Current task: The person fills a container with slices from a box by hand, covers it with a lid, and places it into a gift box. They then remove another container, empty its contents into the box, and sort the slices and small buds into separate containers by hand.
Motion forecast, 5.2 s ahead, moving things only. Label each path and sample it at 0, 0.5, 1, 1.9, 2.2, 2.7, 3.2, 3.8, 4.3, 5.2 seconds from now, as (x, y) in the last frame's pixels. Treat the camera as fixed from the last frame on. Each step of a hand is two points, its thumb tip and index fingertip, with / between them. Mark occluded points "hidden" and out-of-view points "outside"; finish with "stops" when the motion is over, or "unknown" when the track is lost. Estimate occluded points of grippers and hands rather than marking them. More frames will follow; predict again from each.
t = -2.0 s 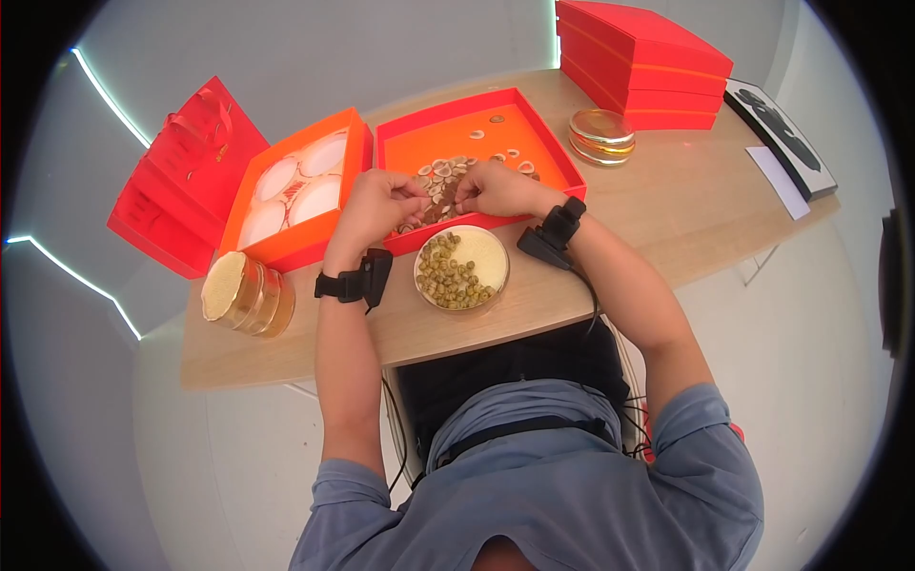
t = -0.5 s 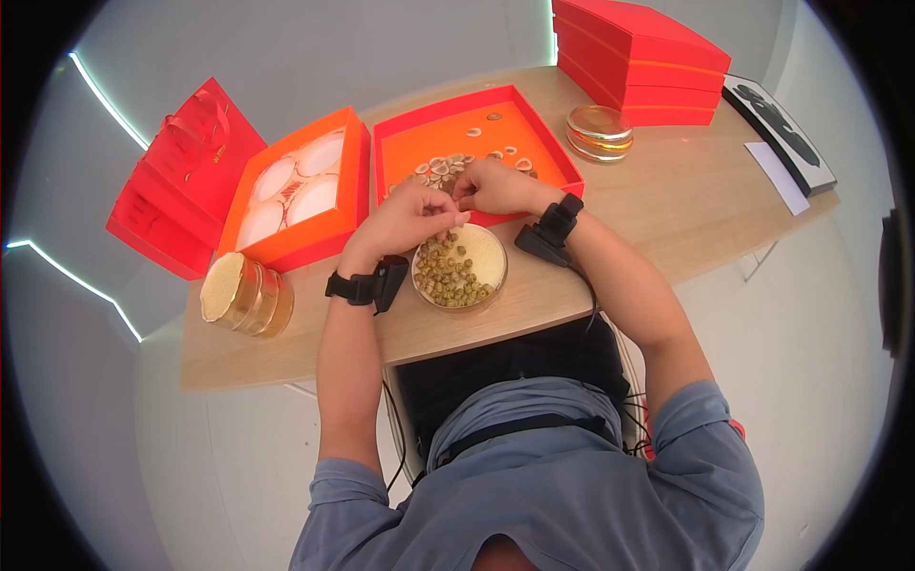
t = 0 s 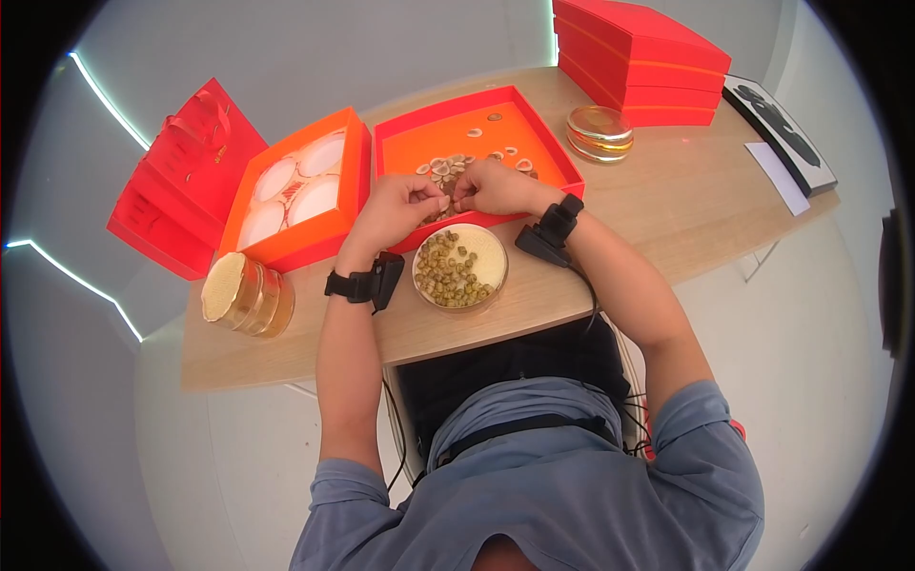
left hand: (439, 202)/(440, 203) (439, 210)/(443, 198) (425, 210)/(428, 201) (437, 222)/(440, 211) (447, 248)/(452, 239) (427, 217)/(427, 214) (430, 218)/(439, 208) (423, 218)/(430, 212) (446, 217)/(448, 213) (420, 219)/(421, 214)
right hand: (458, 206)/(459, 204) (468, 201)/(453, 201) (464, 204)/(449, 204) (454, 181)/(442, 177) (452, 187)/(443, 186) (457, 205)/(452, 208) (459, 220)/(442, 212) (445, 202)/(449, 207) (445, 185)/(455, 201) (451, 197)/(456, 202)

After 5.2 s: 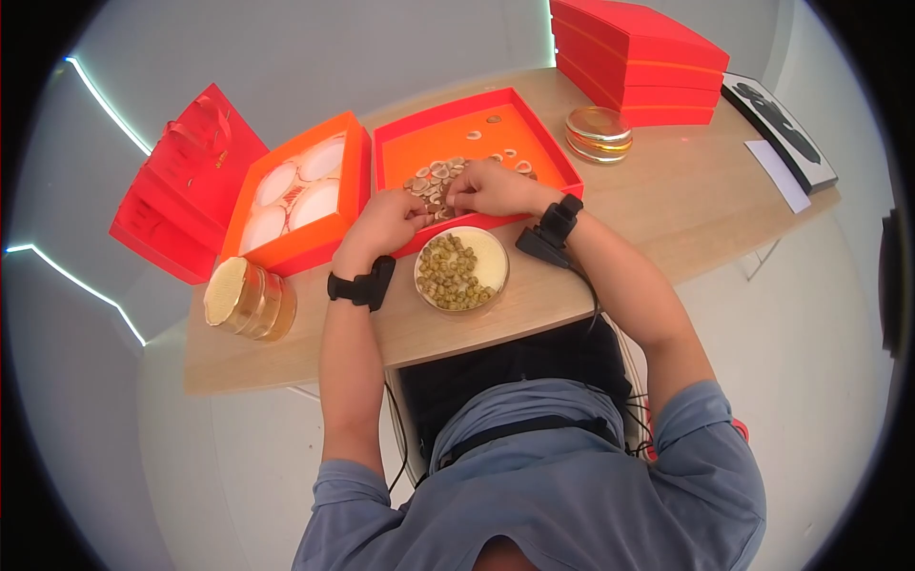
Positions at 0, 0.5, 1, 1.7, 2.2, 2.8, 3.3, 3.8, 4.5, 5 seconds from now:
left hand: (421, 222)/(421, 217) (423, 225)/(426, 224) (424, 224)/(427, 222) (431, 216)/(431, 212) (455, 219)/(459, 215) (417, 217)/(420, 212) (449, 225)/(451, 220) (431, 207)/(426, 210) (442, 220)/(439, 224) (444, 221)/(443, 228)

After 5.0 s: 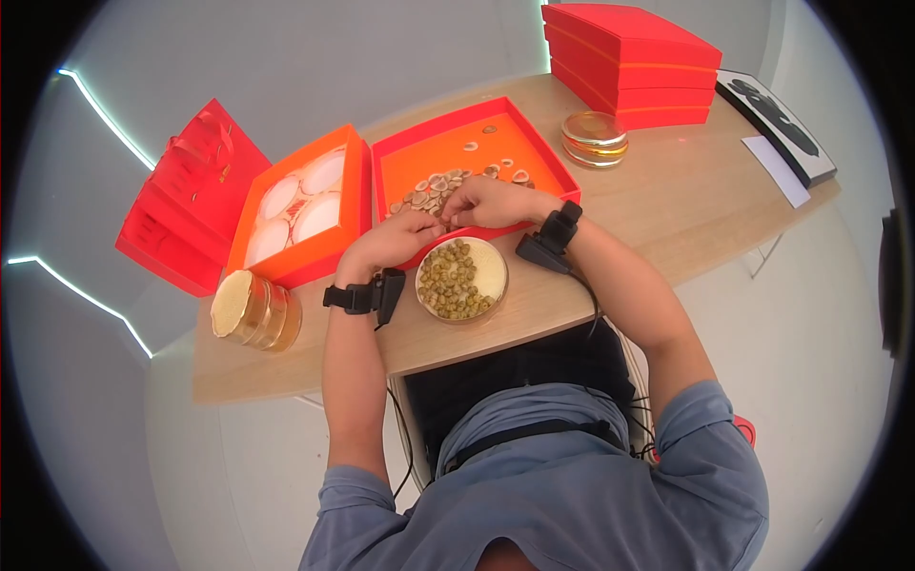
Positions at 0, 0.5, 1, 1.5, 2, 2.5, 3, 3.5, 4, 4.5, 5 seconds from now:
left hand: (443, 231)/(443, 238) (440, 232)/(447, 236) (415, 243)/(435, 225) (425, 230)/(428, 217) (459, 253)/(465, 241) (448, 258)/(463, 248) (458, 247)/(468, 242) (467, 247)/(474, 247) (441, 330)/(495, 251) (466, 331)/(478, 235) (455, 255)/(411, 219)
right hand: (454, 222)/(447, 224) (454, 216)/(452, 221) (455, 217)/(451, 219) (454, 217)/(451, 222) (453, 218)/(454, 222) (454, 221)/(450, 220) (456, 220)/(451, 220) (458, 220)/(451, 220) (454, 220)/(453, 224) (453, 220)/(451, 222) (481, 182)/(478, 177)

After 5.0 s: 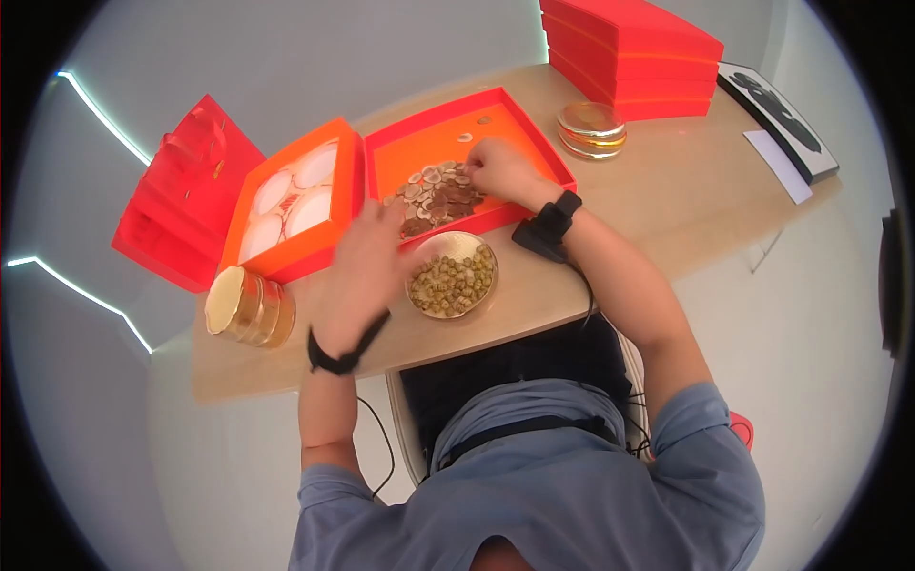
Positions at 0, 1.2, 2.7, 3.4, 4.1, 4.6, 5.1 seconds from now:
left hand: (446, 250)/(401, 212) (407, 234)/(408, 219) (414, 226)/(422, 211) (416, 242)/(411, 230) (402, 230)/(415, 217) (423, 251)/(431, 237) (429, 235)/(424, 225)
right hand: (474, 174)/(472, 169) (482, 194)/(491, 193) (455, 216)/(448, 207) (446, 216)/(451, 215) (453, 201)/(456, 200) stops

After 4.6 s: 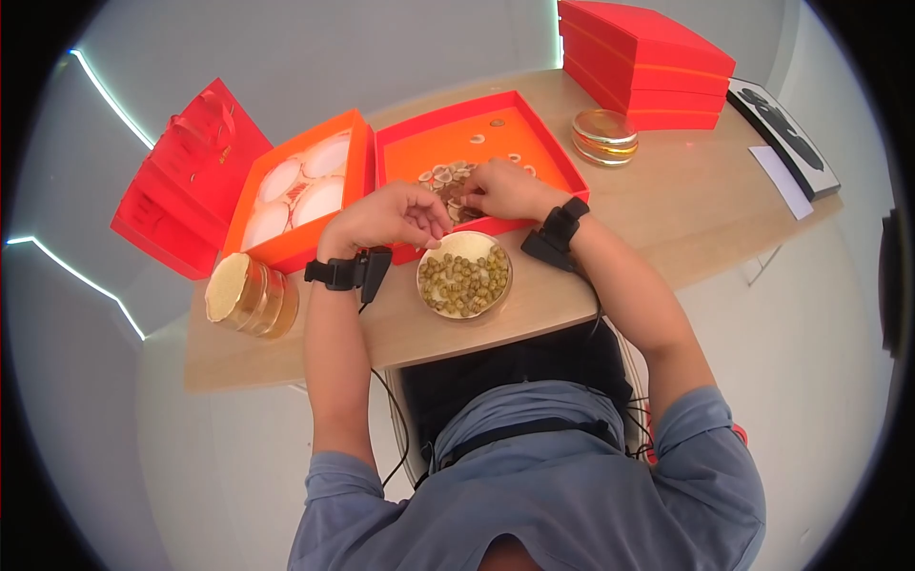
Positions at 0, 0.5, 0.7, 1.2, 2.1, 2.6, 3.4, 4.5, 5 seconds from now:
left hand: (438, 245)/(447, 232) (442, 231)/(437, 221) (439, 228)/(442, 221) (425, 222)/(437, 206) (430, 238)/(425, 226) (415, 237)/(426, 229) (435, 228)/(439, 226) (419, 236)/(426, 232) (441, 228)/(427, 236)

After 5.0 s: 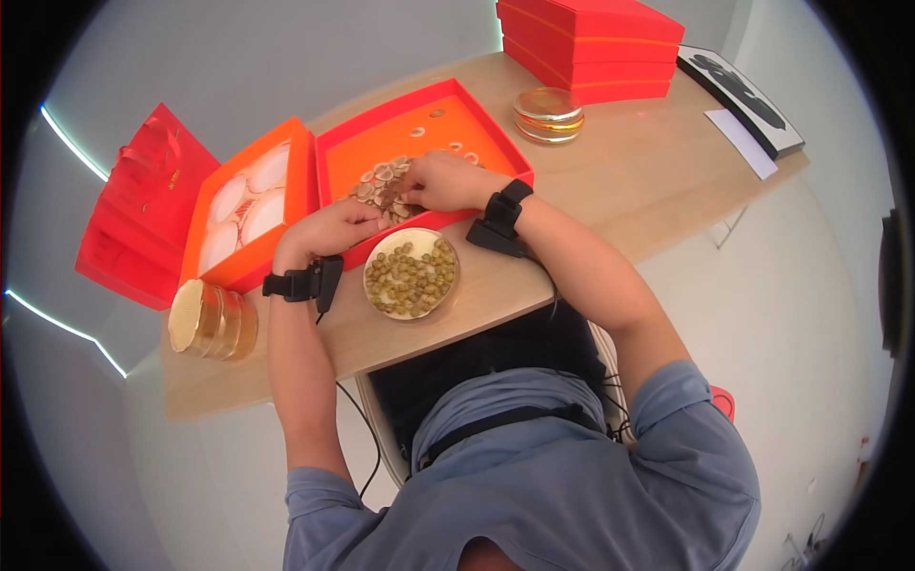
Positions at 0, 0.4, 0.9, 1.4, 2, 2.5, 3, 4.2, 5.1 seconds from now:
left hand: (384, 227)/(372, 238) (369, 234)/(371, 228) (385, 231)/(388, 224) (390, 227)/(383, 218) (367, 218)/(375, 207) (383, 222)/(381, 218) (381, 222)/(384, 217) (394, 224)/(390, 219) (383, 225)/(378, 218)

